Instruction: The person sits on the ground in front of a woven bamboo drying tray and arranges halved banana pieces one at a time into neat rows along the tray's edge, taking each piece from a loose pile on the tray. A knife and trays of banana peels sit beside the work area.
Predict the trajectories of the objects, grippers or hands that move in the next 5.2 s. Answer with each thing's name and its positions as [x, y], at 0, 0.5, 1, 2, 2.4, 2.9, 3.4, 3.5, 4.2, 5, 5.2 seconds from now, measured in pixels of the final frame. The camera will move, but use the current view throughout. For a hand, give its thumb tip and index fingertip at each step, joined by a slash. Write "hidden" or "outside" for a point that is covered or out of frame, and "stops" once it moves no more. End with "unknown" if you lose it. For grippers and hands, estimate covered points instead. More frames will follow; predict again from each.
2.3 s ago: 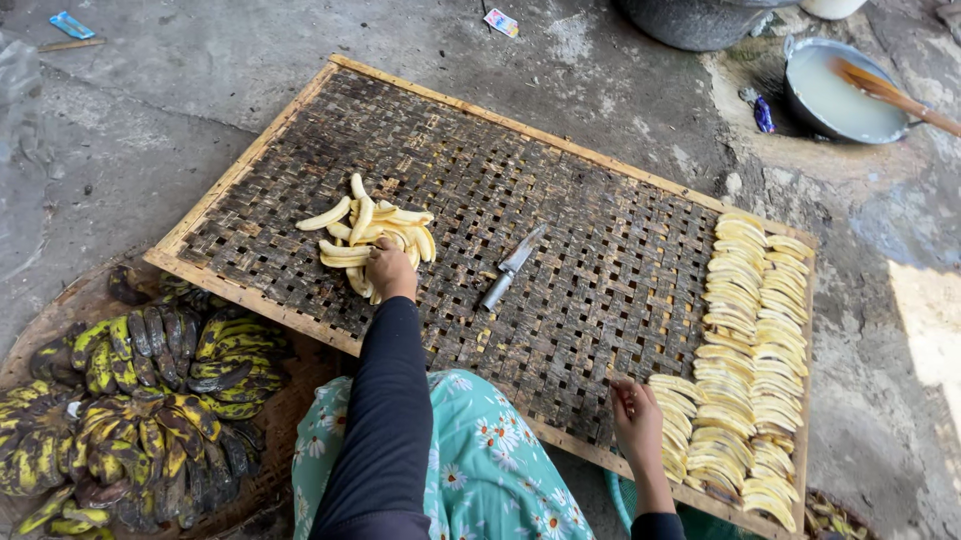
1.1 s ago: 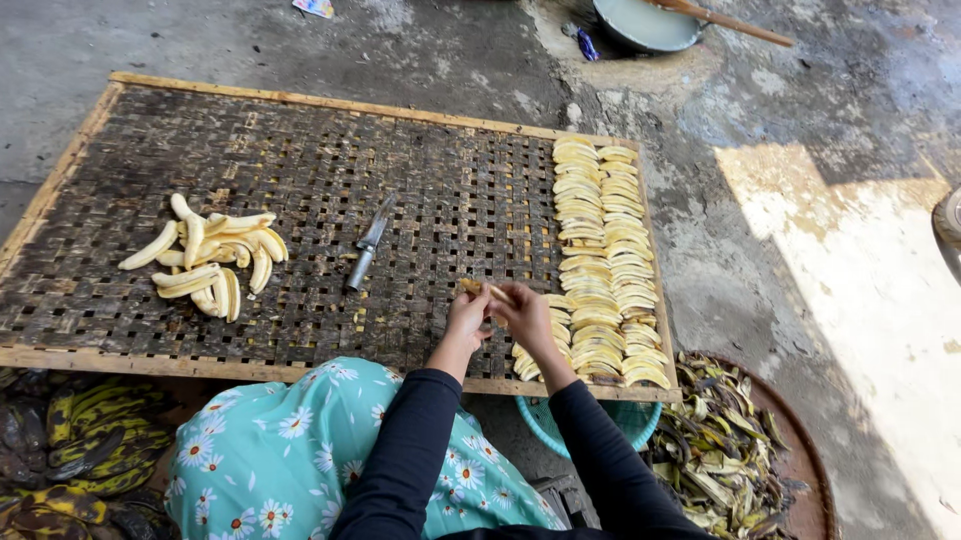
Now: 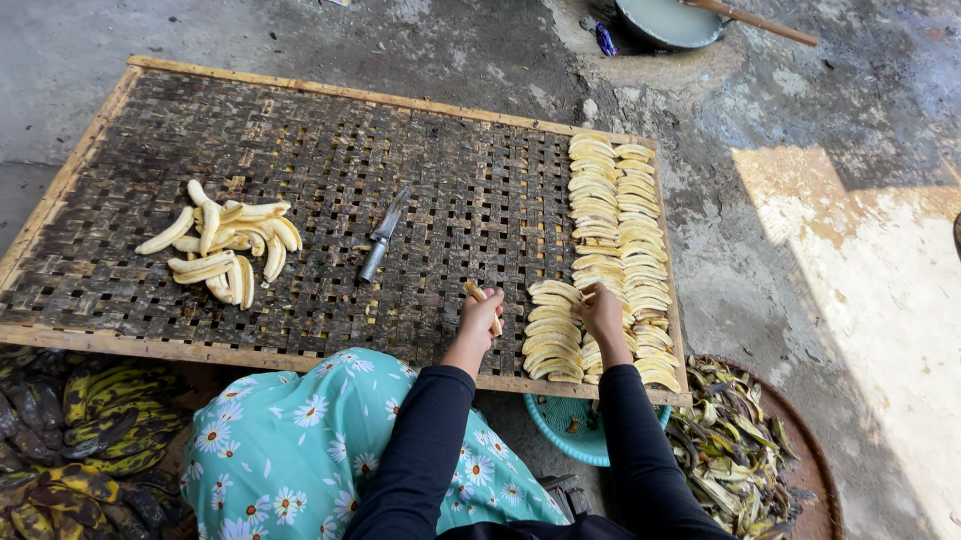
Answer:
peeled banana half: [483, 306] [481, 303] [515, 304] [560, 277] stops
thin peeled banana slice: hidden hidden hidden hidden hidden hidden [247, 205] [254, 207] [429, 253] [547, 263] [560, 266]
curved peeled banana half: hidden hidden hidden hidden hidden hidden hidden hidden [387, 231] [451, 268] [450, 267]
pale peeled banana half: hidden hidden hidden hidden hidden hidden hidden hidden [376, 218] [453, 272] [451, 269]
left hand: [507, 280]/[500, 281] [503, 280]/[496, 280] [518, 309]/[498, 274] [176, 226]/[186, 217] [178, 227]/[185, 221] [165, 216]/[172, 209] [156, 212]/[166, 205] [158, 212]/[168, 205] [412, 223]/[425, 223] [469, 276]/[472, 276] [469, 277]/[473, 276]
right hand: [566, 300]/[582, 286] [560, 286]/[573, 276] [520, 296]/[515, 281] [392, 243]/[398, 214] [271, 242]/[272, 189] [255, 236]/[227, 183] [252, 229]/[243, 181] [262, 228]/[261, 190] [411, 239]/[412, 226] [551, 258]/[555, 255] [560, 259]/[562, 251]

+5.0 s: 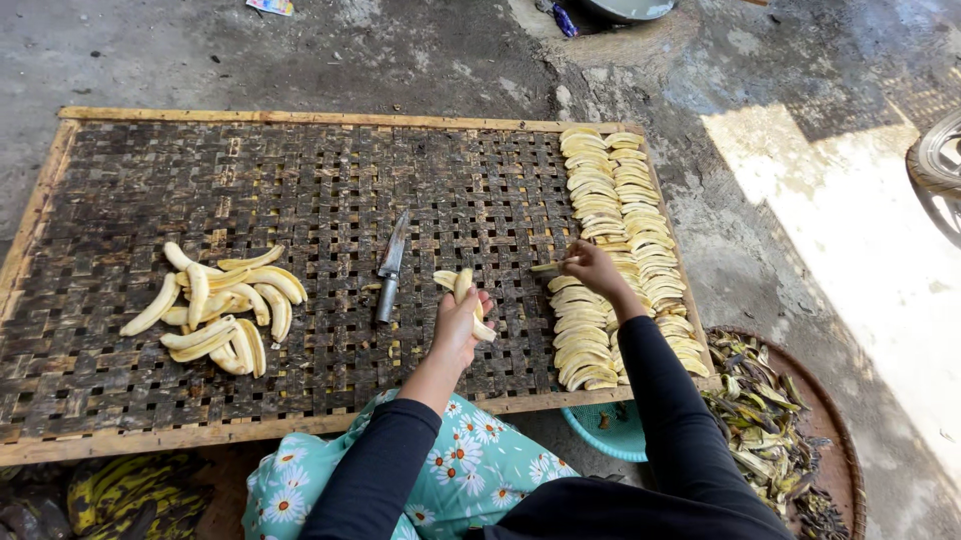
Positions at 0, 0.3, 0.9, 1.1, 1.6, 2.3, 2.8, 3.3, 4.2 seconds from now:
curved peeled banana half: [455, 285] [453, 284] [491, 284] [500, 285] [549, 240] [560, 253] stops
pale peeled banana half: [466, 294] [463, 292] [484, 297] [475, 290] [466, 292] [489, 300] [469, 267] [540, 246] [546, 241]
left hand: [472, 289]/[474, 287] [473, 290]/[475, 287] [492, 304]/[483, 297] [483, 294]/[476, 291] [482, 293]/[471, 290] [495, 318]/[470, 292] [475, 280]/[480, 276] [453, 279]/[458, 275] [344, 264]/[352, 248]
right hand: [553, 259]/[556, 254] [561, 257]/[561, 249] [500, 299]/[487, 293] [510, 275]/[501, 272] [539, 240]/[531, 230] [495, 296]/[478, 276] [490, 281]/[478, 276] [534, 234]/[535, 241] [380, 260]/[378, 247]

